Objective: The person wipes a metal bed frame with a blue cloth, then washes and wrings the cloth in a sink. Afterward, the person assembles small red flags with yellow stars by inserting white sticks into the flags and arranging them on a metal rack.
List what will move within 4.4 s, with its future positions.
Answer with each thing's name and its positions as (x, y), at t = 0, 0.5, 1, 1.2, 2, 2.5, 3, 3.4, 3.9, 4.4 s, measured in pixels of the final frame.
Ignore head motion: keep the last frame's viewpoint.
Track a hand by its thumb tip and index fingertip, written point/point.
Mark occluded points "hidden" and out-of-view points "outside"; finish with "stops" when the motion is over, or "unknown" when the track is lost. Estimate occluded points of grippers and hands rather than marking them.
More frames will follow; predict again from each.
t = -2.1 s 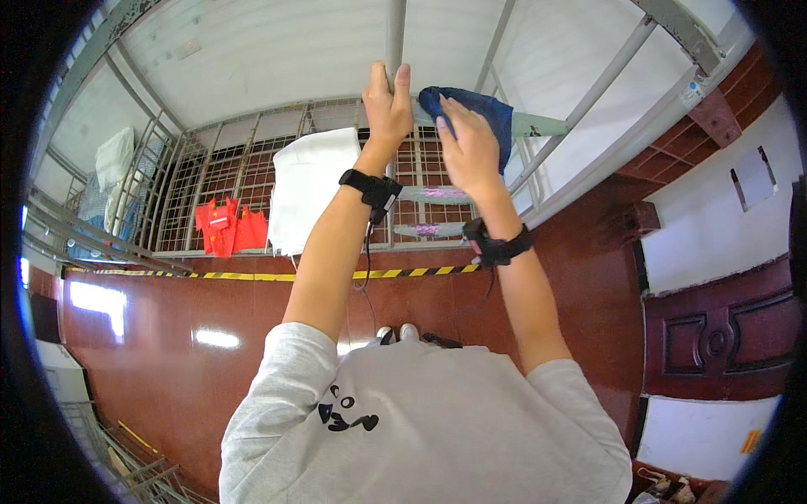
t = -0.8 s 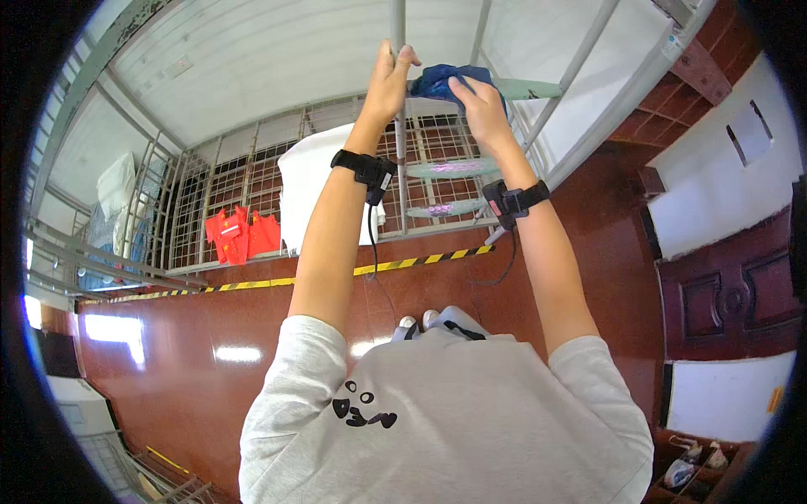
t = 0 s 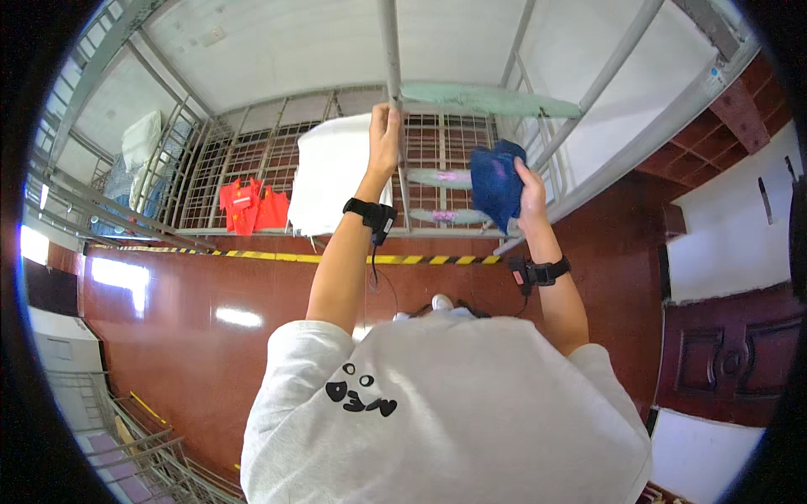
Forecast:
dark blue cloth: (497, 183) (511, 177) (499, 172) (507, 175) (468, 177) (470, 178) (464, 179) (518, 214) (495, 239) (487, 219)
left hand: (393, 104)/(401, 111) (405, 137)/(404, 150) (404, 137)/(401, 151) (403, 139)/(402, 151) (408, 142)/(407, 148) (408, 143)/(406, 148) (411, 143)/(407, 149) (413, 147)/(410, 147) (412, 211)/(401, 197) (414, 212)/(407, 205)
right hand: (513, 158)/(495, 157) (502, 181)/(506, 174) (484, 180)/(488, 168) (493, 184)/(498, 171) (446, 186)/(447, 174) (457, 191)/(451, 174) (450, 193)/(444, 175) (539, 208)/(529, 205) (506, 233)/(501, 232) (474, 226)/(476, 211)

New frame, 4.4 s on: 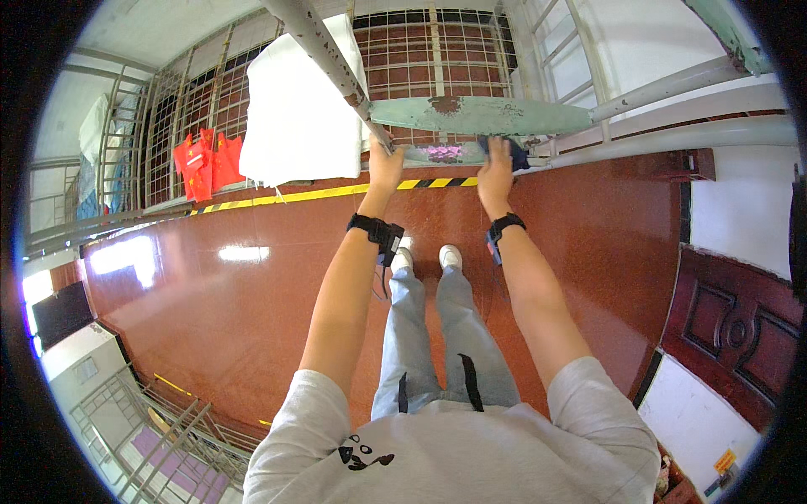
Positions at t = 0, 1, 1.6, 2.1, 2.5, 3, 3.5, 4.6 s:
dark blue cloth: (507, 151) (473, 151) (459, 152) (436, 151) (480, 150) (506, 148) (502, 167) (424, 224)
left hand: (400, 146)/(390, 137) (393, 145)/(384, 137) (394, 144)/(385, 139) (396, 145)/(385, 139) (397, 146)/(384, 138) (396, 133)/(390, 123) (382, 126)/(389, 110) (371, 162)/(369, 143)
right hand: (489, 161)/(492, 139) (469, 171)/(455, 147) (456, 170)/(438, 151) (418, 167)/(404, 145) (480, 170)/(463, 150) (507, 156)/(506, 144) (517, 171)/(516, 159) (435, 207)/(422, 206)

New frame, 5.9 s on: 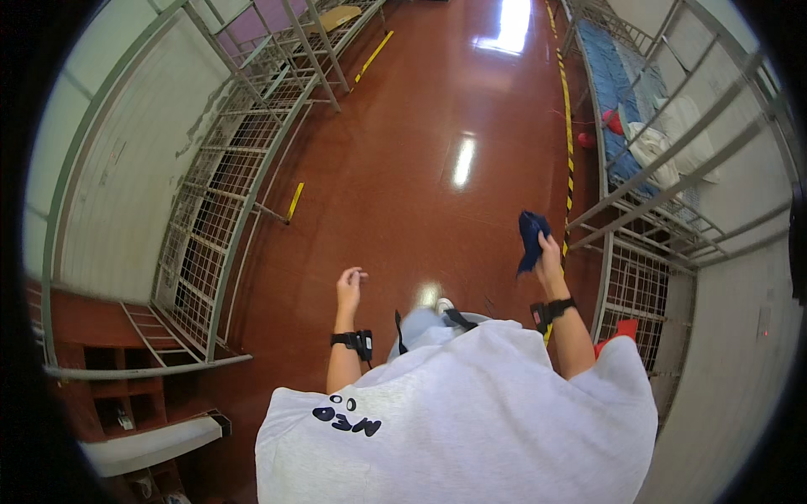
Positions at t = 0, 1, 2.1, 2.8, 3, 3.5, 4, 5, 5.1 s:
dark blue cloth: (531, 239) (551, 75) outside outside outside outside outside outside outside
left hand: (357, 271)/(361, 269) (438, 24)/(437, 28) outside outside outside outside outside outside outside
right hand: (541, 233)/(533, 228) (556, 70)/(557, 73) outside outside outside outside outside outside outside

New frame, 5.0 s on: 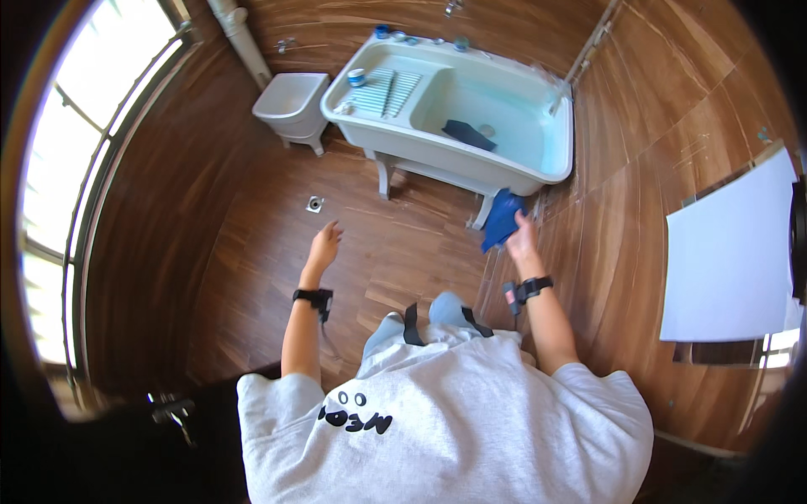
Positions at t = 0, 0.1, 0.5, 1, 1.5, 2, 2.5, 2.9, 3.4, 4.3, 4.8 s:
dark blue cloth: (502, 218) (522, 181) (524, 122) (518, 136) (503, 137) (504, 142) (480, 129) (490, 116) (492, 151) (481, 113) (480, 97)
dark blue cloth: (468, 134) (468, 134) (468, 134) (469, 131) (457, 108) (469, 83) (479, 49) stops
left hand: (336, 228)/(337, 221) (370, 189)/(370, 184) (439, 121)/(438, 123) (452, 155)/(466, 146) (437, 152)/(441, 149) (441, 149)/(452, 149) (468, 158)/(467, 156) (462, 146)/(465, 138) (467, 169)/(474, 170) (477, 142)/(474, 141) (467, 130)/(461, 132)
right hand: (518, 209)/(512, 206) (540, 178)/(534, 175) (528, 130)/(529, 135) (504, 155)/(507, 158) (491, 162)/(489, 152) (501, 163)/(503, 160) (486, 135)/(486, 136) (503, 125)/(500, 131) (491, 184)/(494, 188) (489, 120)/(491, 127) (499, 101)/(500, 109)

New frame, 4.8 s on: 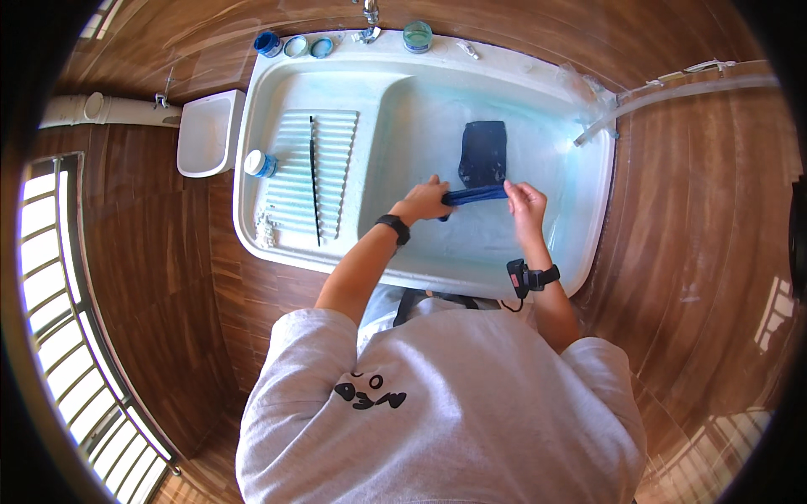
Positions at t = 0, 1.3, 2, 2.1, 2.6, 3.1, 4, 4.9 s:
dark blue cloth: (474, 195) (429, 210) (436, 182) (437, 190) (440, 196) (441, 195) (422, 238) (422, 238)
dark blue cloth: (483, 152) (483, 152) (483, 152) (483, 152) (477, 146) (482, 178) (425, 208) (417, 301)
left hand: (454, 203)/(446, 197) (402, 195)/(398, 191) (417, 203)/(429, 177) (418, 208)/(427, 181) (414, 202)/(421, 185) (418, 202)/(416, 180) (453, 170)/(467, 174) (460, 192)/(472, 193)
right hand: (507, 181)/(509, 199) (478, 203)/(480, 211) (445, 208)/(440, 186) (450, 211)/(450, 188) (476, 200)/(487, 187) (485, 212)/(495, 199) (451, 172)/(455, 173) (470, 160)/(464, 171)

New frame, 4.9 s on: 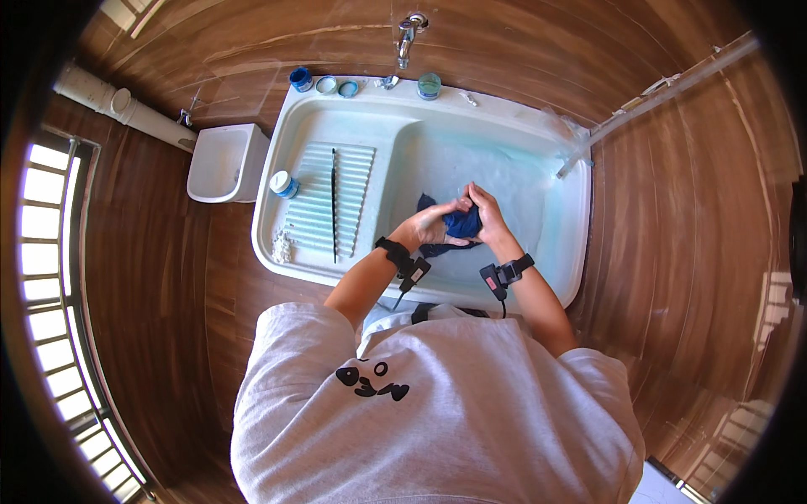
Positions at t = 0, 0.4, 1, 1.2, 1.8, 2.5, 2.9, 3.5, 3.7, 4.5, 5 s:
dark blue cloth: (463, 220) (449, 229) (435, 234) (426, 228) (412, 230) (426, 341) (410, 363) (380, 277) (371, 285) (391, 295) hidden
left hand: (465, 208)/(474, 213) (462, 244)/(455, 240) (444, 244)/(436, 232) (426, 222)/(425, 224) (414, 205)/(422, 209) (412, 312)/(412, 295) (389, 337)/(379, 323) (336, 228)/(339, 212) (338, 237)/(352, 250) (421, 423)/(421, 417) (466, 481)/(473, 473)
right hand: (472, 183)/(467, 194) (453, 195)/(448, 214) (436, 208)/(437, 216) (444, 214)/(441, 215) (436, 248)/(447, 242) (439, 308)/(449, 309) (445, 329)/(450, 325) (437, 249)/(451, 243) (423, 288)/(431, 291) (411, 472)/(419, 468) (458, 499)/(464, 495)

